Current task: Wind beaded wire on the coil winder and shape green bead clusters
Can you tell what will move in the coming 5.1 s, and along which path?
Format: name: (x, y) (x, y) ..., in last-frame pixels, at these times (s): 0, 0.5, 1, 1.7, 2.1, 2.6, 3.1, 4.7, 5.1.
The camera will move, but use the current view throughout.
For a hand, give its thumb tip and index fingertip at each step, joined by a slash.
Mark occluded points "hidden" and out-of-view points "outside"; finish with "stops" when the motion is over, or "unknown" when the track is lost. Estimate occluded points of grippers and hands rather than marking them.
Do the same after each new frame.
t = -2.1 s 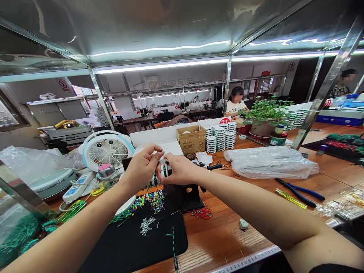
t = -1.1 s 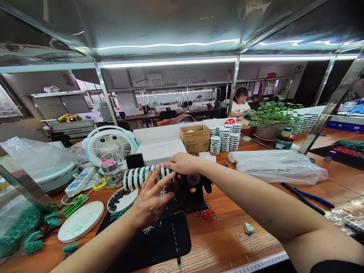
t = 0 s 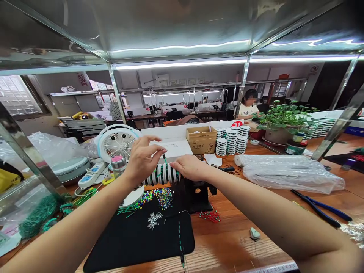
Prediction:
row of white spools on the winder spindle: (159, 174) (156, 174) (155, 174) (159, 175) (154, 177) (152, 178) (155, 176) stops
left hand: (163, 150)/(165, 151) (161, 196)/(172, 195) (163, 191)/(169, 195) (169, 165)/(165, 169) (172, 161)/(166, 163) (170, 165)/(166, 163) stops
right hand: (170, 164)/(178, 171) (170, 164)/(177, 170) (168, 161)/(175, 162) (180, 166)/(180, 170) (171, 184)/(168, 180) (166, 173)/(166, 174) (168, 161)/(166, 163) (181, 165)/(175, 167) (174, 172)/(173, 176)

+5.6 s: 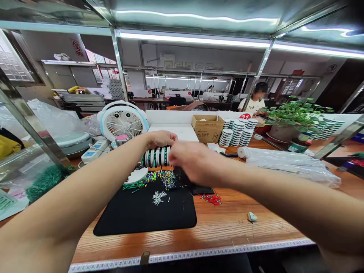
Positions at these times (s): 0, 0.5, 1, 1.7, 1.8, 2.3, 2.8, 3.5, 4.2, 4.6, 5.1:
left hand: (183, 148)/(175, 147) (182, 148)/(174, 147) (180, 149)/(175, 148) (181, 146)/(176, 145) (181, 146)/(176, 145) (182, 146)/(182, 146) (176, 148)/(177, 144) (174, 145)/(177, 143) (174, 144)/(177, 144) (179, 144)/(182, 144) (188, 146)/(190, 147)
right hand: (181, 169)/(174, 172) (176, 196)/(173, 198) (150, 188)/(148, 190) (179, 147)/(178, 150) (182, 139)/(181, 141) (177, 139)/(177, 143) (176, 147)/(180, 150) (175, 148)/(175, 152) (172, 149)/(175, 152) (179, 139)/(180, 141) (194, 142)/(195, 146)

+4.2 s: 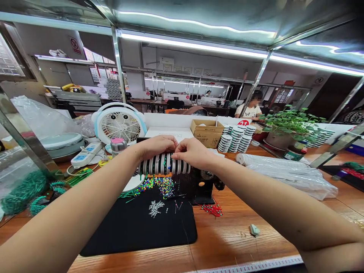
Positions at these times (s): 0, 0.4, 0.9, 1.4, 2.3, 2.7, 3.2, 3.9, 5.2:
row of white spools on the winder spindle: (165, 164) (166, 164) (167, 163) (172, 163) (173, 161) (174, 159) (170, 160) (168, 162) (165, 161)
left hand: (175, 150)/(179, 149) (182, 150)/(184, 150) (191, 153)/(192, 153) (192, 145)/(188, 148) (195, 131)/(186, 135) (193, 152)/(192, 154) (181, 172)/(193, 170) (182, 173)/(192, 169) (184, 158)/(186, 154)
right hand: (174, 156)/(177, 159) (181, 145)/(183, 147) (198, 149)/(198, 152) (183, 166)/(190, 145) (183, 168)/(191, 146) (185, 164)/(192, 149) (194, 169)/(193, 148) (192, 169)/(185, 158) (178, 158)/(180, 161)

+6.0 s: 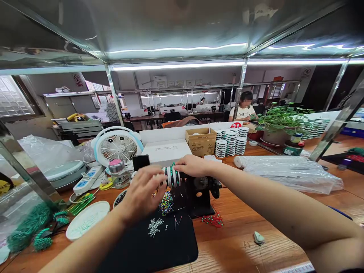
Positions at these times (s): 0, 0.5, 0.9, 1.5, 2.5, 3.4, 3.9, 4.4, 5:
row of white spools on the winder spindle: (156, 177) (155, 178) (155, 178) (155, 179) (153, 184) (154, 183) (153, 183) stops
left hand: (163, 180)/(166, 175) (165, 181)/(174, 180) (166, 201)/(178, 200) (173, 187)/(173, 189) (170, 182)/(170, 179) (170, 179)/(170, 177) (169, 180)/(169, 177) (171, 163)/(173, 173) (171, 162)/(176, 173)
right hand: (174, 168)/(177, 174) (174, 166)/(178, 173) (174, 165)/(177, 172) (169, 181)/(167, 181) (143, 209)/(142, 210) (172, 168)/(173, 172) (172, 176)/(173, 178) (172, 174)/(171, 177) (172, 174)/(170, 176)

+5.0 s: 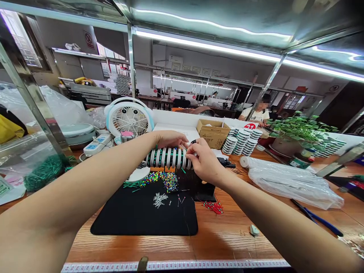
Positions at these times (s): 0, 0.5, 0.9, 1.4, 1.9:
row of white spools on the winder spindle: (168, 158) (169, 158) (172, 157) (174, 156) (183, 156)
right hand: (190, 155)/(188, 157) (187, 156)/(188, 157) (192, 150)/(194, 150) (210, 158)/(209, 157) (203, 167)/(189, 177)

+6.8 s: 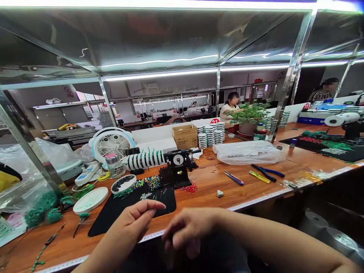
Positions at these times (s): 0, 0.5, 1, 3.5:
left hand: (159, 208)/(164, 208) (156, 211)/(159, 200) (162, 184)/(166, 183) (159, 181)/(165, 182)
right hand: (171, 241)/(168, 238) (163, 204)/(157, 212) (193, 169)/(192, 160) unknown

